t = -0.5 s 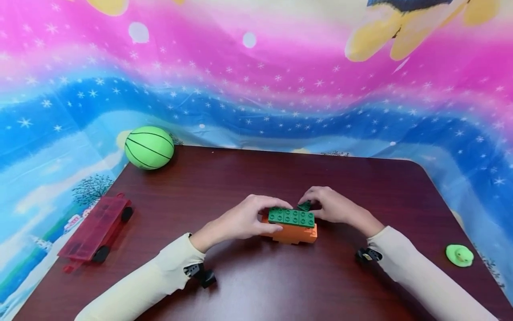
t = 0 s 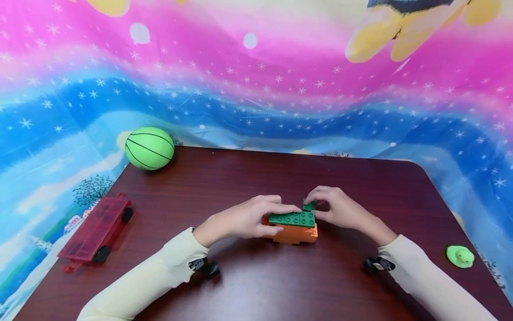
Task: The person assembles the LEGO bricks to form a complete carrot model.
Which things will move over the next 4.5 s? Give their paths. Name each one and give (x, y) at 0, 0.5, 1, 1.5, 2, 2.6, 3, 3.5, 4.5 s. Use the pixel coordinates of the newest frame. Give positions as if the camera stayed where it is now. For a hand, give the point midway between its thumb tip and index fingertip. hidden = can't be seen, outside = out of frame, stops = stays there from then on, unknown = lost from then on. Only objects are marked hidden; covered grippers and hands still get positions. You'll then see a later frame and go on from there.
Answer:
small green LEGO brick: (309, 206) (321, 206) (315, 217) (316, 217) (316, 218) (317, 221) (316, 222) hidden hidden
small green LEGO brick: hidden hidden hidden hidden hidden hidden (238, 215) (240, 216) (263, 212)
left hand: (288, 221) (289, 222) (289, 221) (289, 222) (290, 222) (284, 216) (247, 212) (241, 217) (265, 216)
right hand: (303, 210) (316, 213) (310, 221) (312, 226) (309, 227) (297, 228) (293, 226) (287, 225) (286, 224)

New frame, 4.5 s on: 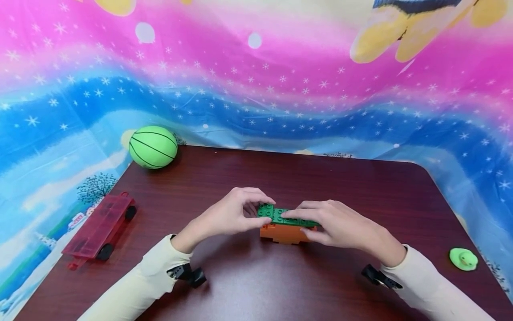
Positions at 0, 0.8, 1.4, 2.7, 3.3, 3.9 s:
orange and green LEGO carrot model: (287, 230) (288, 230) (288, 231) (292, 211) stops
small green LEGO brick: (266, 211) (269, 214) (269, 213) (271, 180) (272, 181) (273, 185)
left hand: (268, 215) (273, 218) (273, 215) (268, 204) (272, 212) (272, 212)
right hand: (288, 224) (288, 224) (291, 225) (307, 214) (310, 216) (305, 214)

